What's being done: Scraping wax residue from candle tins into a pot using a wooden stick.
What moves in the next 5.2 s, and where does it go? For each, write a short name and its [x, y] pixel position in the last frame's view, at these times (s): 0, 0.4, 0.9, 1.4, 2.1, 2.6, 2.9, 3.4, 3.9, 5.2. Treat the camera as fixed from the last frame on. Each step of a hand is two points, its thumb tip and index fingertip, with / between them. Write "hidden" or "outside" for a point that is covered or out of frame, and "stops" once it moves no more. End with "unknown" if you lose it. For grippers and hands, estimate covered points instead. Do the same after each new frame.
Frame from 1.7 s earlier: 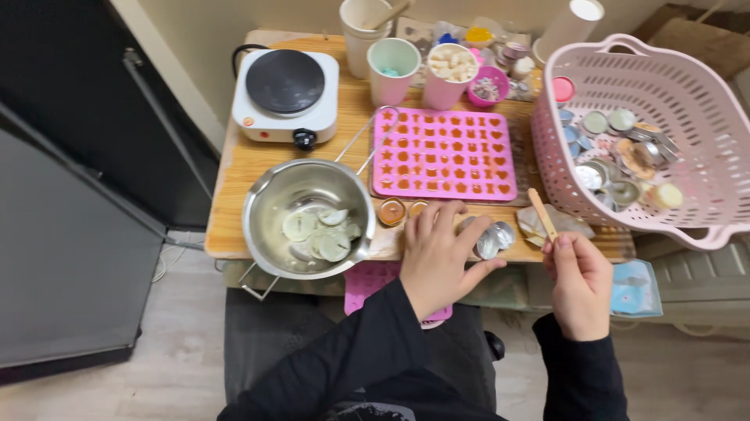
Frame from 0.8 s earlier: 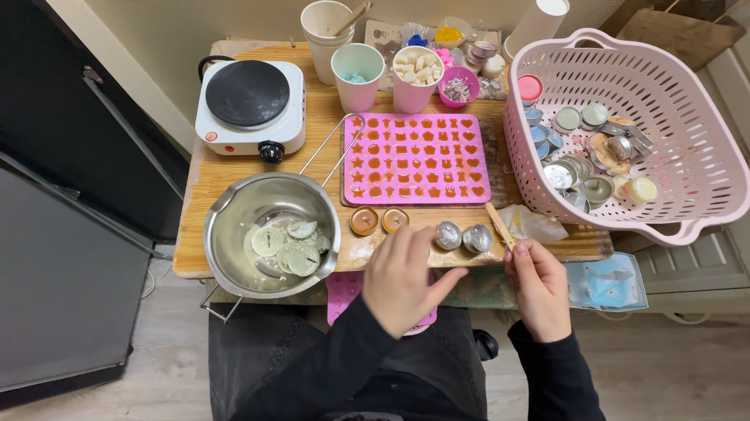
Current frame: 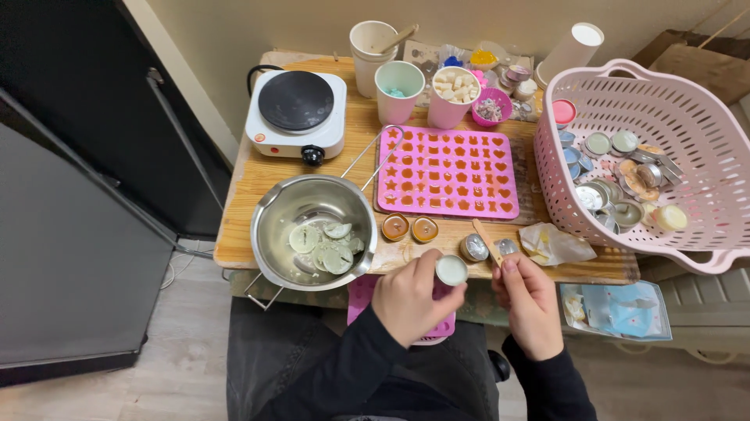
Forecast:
wooden stick: [486, 241] [428, 221] [345, 227] [357, 226] [332, 263] [344, 263] [335, 263] [323, 251] [306, 244] [306, 229]
metal candle tin with pale green wax: [451, 271] [399, 270] [313, 258] [285, 241] [307, 243] [318, 247] [319, 245] [311, 236] [304, 229] [307, 226]
left hand: [462, 287]/[439, 255] [412, 285]/[391, 241] [334, 274]/[314, 227] [317, 244]/[296, 210] [327, 250]/[318, 230] [333, 255]/[329, 238] [332, 256]/[329, 237] [328, 246]/[322, 226] [319, 243]/[315, 221] [322, 235]/[321, 217]
right hand: [509, 263]/[498, 278] [447, 241]/[437, 263] [375, 245]/[366, 257] [393, 246]/[380, 233] [377, 293]/[350, 263] [375, 286]/[362, 270] [363, 288]/[344, 264] [347, 276]/[337, 256] [329, 267]/[320, 243] [320, 247]/[329, 246]

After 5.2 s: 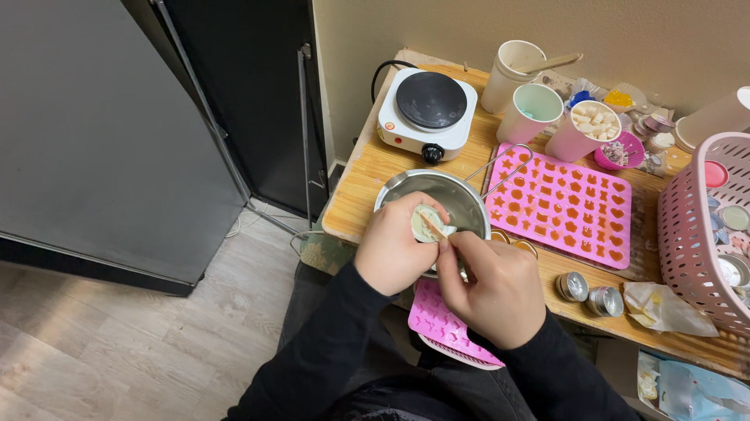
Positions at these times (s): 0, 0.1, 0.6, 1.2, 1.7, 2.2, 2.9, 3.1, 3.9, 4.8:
wooden stick: [432, 227] [429, 227] [437, 237] [436, 250] [438, 241] [443, 236] [445, 209] [449, 210] [454, 203] [458, 219]
metal candle tin with pale green wax: [427, 223] [422, 225] [427, 233] hidden hidden [421, 230] [426, 213] [430, 214] [422, 203] [425, 214]
left hand: [439, 236]/[442, 219] [438, 240]/[436, 221] [429, 237]/[433, 225] [411, 240]/[416, 227] [412, 240]/[411, 230] [426, 236]/[435, 217] [431, 234]/[438, 217] [430, 230]/[440, 216] [432, 228]/[436, 197] [428, 240]/[439, 214]
right hand: [443, 248]/[452, 249] [443, 247]/[450, 247] [454, 259]/[455, 252] [443, 272]/[450, 274] [447, 261]/[452, 261] [472, 252]/[465, 252] [466, 216]/[454, 225] [467, 217]/[454, 225] [478, 229]/[471, 210] [481, 240]/[468, 220]

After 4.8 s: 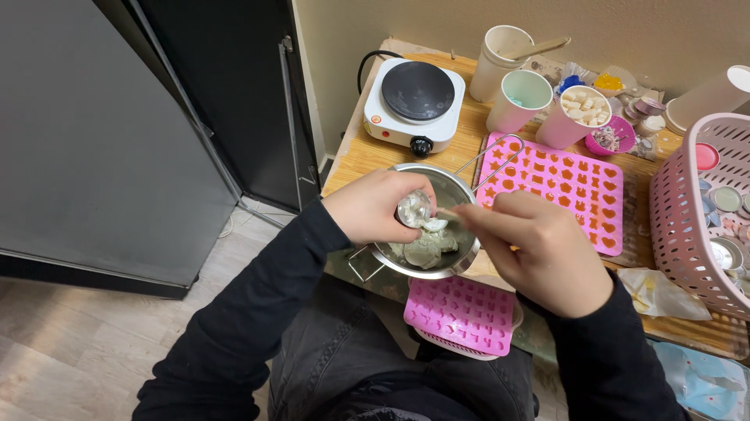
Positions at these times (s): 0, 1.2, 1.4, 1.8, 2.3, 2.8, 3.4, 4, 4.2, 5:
wooden stick: [445, 214] [432, 213] [429, 213] [430, 216] [442, 210] [442, 218] [443, 229] [434, 218] stops
left hand: [417, 236]/[428, 209] [412, 227]/[430, 204] [413, 219]/[430, 199] [411, 221]/[429, 200] [406, 214]/[427, 195] [420, 207]/[426, 197] [419, 203]/[423, 192] [421, 212]/[433, 195] [425, 211]/[430, 200] [407, 214]/[426, 193]
right hand: [469, 235]/[456, 214] [477, 240]/[450, 219] [475, 233]/[454, 212] [477, 242]/[452, 219] [476, 229]/[467, 214] [469, 233]/[460, 217] [486, 244]/[462, 225] [475, 229]/[456, 212] [483, 227]/[454, 211] [474, 234]/[456, 218]

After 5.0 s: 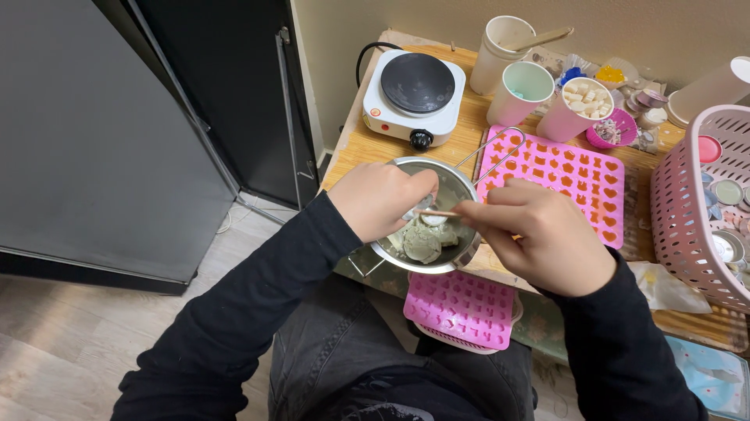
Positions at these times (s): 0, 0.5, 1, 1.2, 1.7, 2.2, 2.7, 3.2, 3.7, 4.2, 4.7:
wooden stick: [439, 213] [432, 213] [434, 212] [434, 214] [434, 227] [440, 205] [424, 217] [442, 224] [433, 222] [435, 225] [446, 225]
metal candle tin with pale green wax: [421, 205] [426, 205] [427, 204] [425, 204] [419, 205] [413, 205] [419, 206] [415, 201] [408, 182] stops
left hand: [407, 210]/[426, 189] [407, 210]/[429, 192] [411, 209]/[422, 195] [417, 206]/[423, 192] [413, 197]/[418, 186] [408, 215]/[425, 186] [406, 216]/[425, 187] [406, 212]/[422, 183] [405, 198]/[406, 166] [400, 197]/[404, 168] [394, 198]/[401, 169]
right hand: [475, 231]/[456, 215] [481, 230]/[451, 213] [485, 232]/[457, 211] [479, 232]/[453, 214] [483, 229]/[458, 220] [478, 224]/[459, 205] [464, 231]/[450, 212] [470, 239]/[459, 221] [461, 252]/[457, 227] [458, 253]/[456, 229] [464, 249]/[463, 231]

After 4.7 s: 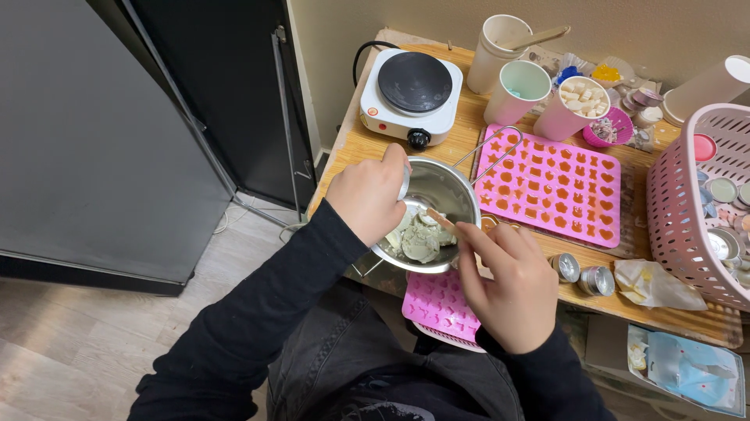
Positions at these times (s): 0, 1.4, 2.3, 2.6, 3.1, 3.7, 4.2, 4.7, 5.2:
wooden stick: [443, 221] [436, 259] [637, 281] [634, 288] [660, 297] outside outside outside outside
metal candle tin with pale green wax: [403, 180] [419, 217] [574, 283] [574, 280] [581, 284] hidden hidden hidden hidden
metal candle tin with pale green wax: [721, 189] [721, 189] [721, 189] [721, 189] [721, 189] hidden hidden hidden outside
left hand: [392, 195]/[398, 166] [429, 240]/[431, 193] [610, 310]/[601, 262] [611, 305]/[604, 257] [642, 317]/[630, 248] outside [688, 187]/[697, 182] [689, 179]/[703, 172] [749, 257]/outside
right hand: [461, 245]/[460, 227] [450, 270]/[449, 257] [656, 308]/[630, 306] [650, 313]/[625, 308] [677, 324]/[652, 318] outside [724, 203]/outside [744, 192]/outside outside

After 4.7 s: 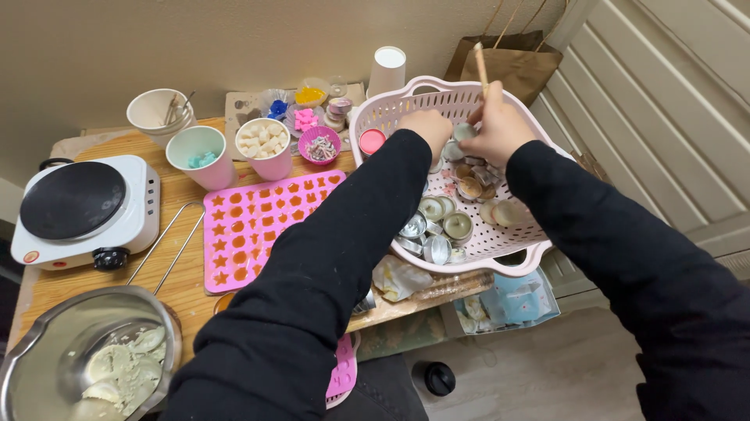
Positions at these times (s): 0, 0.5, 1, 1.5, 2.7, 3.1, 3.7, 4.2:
wooden stick: [482, 70] [540, 116] [344, 300] [341, 306] [129, 367] [114, 384] outside outside
metal candle tin with pale green wax: hidden [381, 233] [291, 346] [275, 403] [102, 371] [104, 384] [129, 370] [149, 362]
metal candle tin with pale green wax: [465, 133] [420, 195] [266, 369] [219, 380] stops
left hand: [426, 151]/[434, 140] [390, 255]/[368, 214] [288, 370]/[264, 338] outside/[233, 397] outside/[39, 377] outside/[56, 393] [99, 402]/[71, 387] [121, 398]/[99, 377]
right hand: [461, 146]/[482, 103] [427, 201]/[492, 165] [308, 358]/[332, 324] [299, 354]/[321, 318] [153, 386]/[156, 379] [141, 398]/[144, 378] outside outside/[123, 415]

